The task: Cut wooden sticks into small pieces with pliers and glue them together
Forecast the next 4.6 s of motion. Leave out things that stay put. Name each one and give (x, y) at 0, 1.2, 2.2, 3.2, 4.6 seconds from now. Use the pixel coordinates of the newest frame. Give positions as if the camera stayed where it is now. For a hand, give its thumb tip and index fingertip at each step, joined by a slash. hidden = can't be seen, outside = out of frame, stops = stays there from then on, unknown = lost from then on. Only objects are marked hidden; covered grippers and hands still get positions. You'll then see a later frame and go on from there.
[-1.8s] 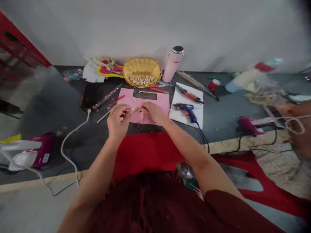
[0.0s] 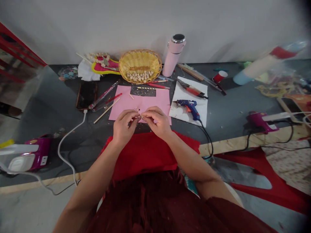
left hand: (139, 118)/(141, 116) (139, 120)/(142, 118) (139, 120)/(143, 117) (141, 119)/(137, 111) (141, 119)/(138, 110)

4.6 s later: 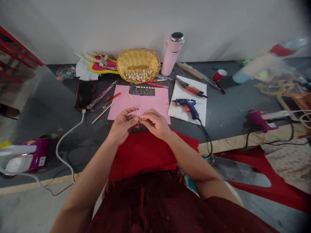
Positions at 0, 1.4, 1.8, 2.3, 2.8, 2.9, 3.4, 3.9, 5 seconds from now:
right hand: (142, 122)/(139, 119) (143, 122)/(139, 119) (142, 121)/(139, 120) (143, 121)/(139, 118) (143, 121)/(140, 115) (143, 121)/(140, 117) (143, 121)/(139, 118) (143, 118)/(146, 119) (194, 104)/(195, 109)

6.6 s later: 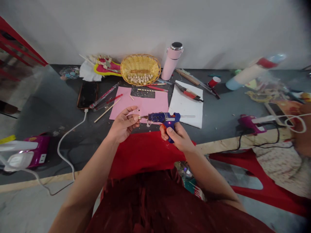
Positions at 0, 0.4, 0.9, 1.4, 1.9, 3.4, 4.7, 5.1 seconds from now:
blue hot glue gun: (165, 119) (167, 119) (192, 106) stops
small glued wooden assembly: (139, 118) (138, 116) (130, 111) (126, 110) (134, 113) (141, 118) stops
tiny cut wooden piece: hidden hidden hidden (137, 110) (142, 111) (144, 118) hidden hidden
left hand: (139, 118)/(137, 108) (138, 116)/(134, 107) (129, 110)/(123, 104) (126, 109)/(120, 104) (134, 114)/(129, 106) (141, 118)/(136, 108) (141, 120)/(137, 110) (140, 118)/(139, 116)
right hand: (169, 127)/(165, 126) (171, 127)/(166, 128) (193, 109)/(196, 114) (139, 111)/(137, 111) (143, 112)/(141, 112) (146, 118)/(144, 119) (145, 121)/(145, 121) (145, 121)/(145, 121)

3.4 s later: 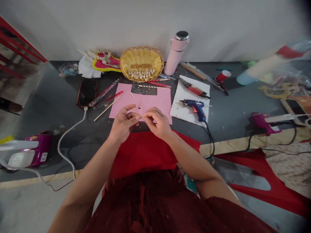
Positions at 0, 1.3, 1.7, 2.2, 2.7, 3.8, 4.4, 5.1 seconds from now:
small glued wooden assembly: (141, 117) (141, 119) (141, 117) (142, 116) (125, 107) (142, 116) stops
left hand: (140, 117)/(135, 107) (140, 120)/(137, 109) (140, 118)/(139, 115) (142, 121)/(139, 112) (124, 108)/(120, 103) (141, 119)/(138, 110) (141, 119)/(139, 109) (141, 118)/(137, 107)
right hand: (146, 118)/(144, 119) (145, 121)/(145, 121) (145, 121)/(145, 120) (145, 120)/(145, 120) (141, 111)/(138, 110) (146, 117)/(144, 117) (147, 118)/(145, 118) (145, 119)/(143, 115)

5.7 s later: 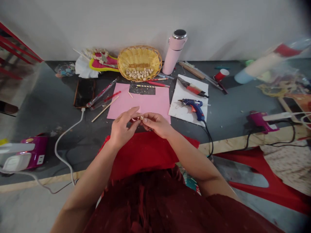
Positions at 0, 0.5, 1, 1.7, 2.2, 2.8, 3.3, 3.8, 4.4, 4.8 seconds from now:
left hand: (139, 121)/(139, 109) (141, 122)/(143, 118) (139, 120)/(140, 116) (139, 120)/(143, 117) (139, 120)/(143, 118) (141, 121)/(141, 112) (140, 120)/(141, 116) (141, 119)/(140, 119) (142, 120)/(141, 121) (140, 120)/(140, 122)

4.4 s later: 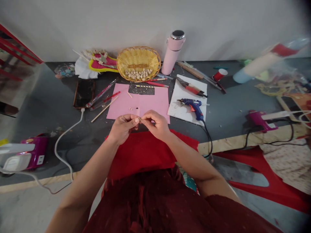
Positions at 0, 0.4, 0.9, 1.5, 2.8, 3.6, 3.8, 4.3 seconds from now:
blue hot glue gun: (193, 104) (193, 104) (193, 104) (193, 104) (194, 105) (177, 115) (169, 120) (161, 123)
small glued wooden assembly: (139, 118) (140, 119) (140, 121) (139, 119) (136, 120) (133, 117) stops
left hand: (141, 119)/(140, 121) (140, 120)/(140, 122) (141, 121)/(139, 124) (139, 120)/(141, 123) (135, 120)/(136, 121) (133, 118)/(133, 118) stops
right hand: (143, 120)/(142, 122) (142, 122)/(142, 118) (141, 124)/(138, 120) (141, 122)/(139, 120) (193, 110)/(196, 112) (176, 124)/(175, 120) (170, 128)/(168, 125) (164, 132)/(162, 127)

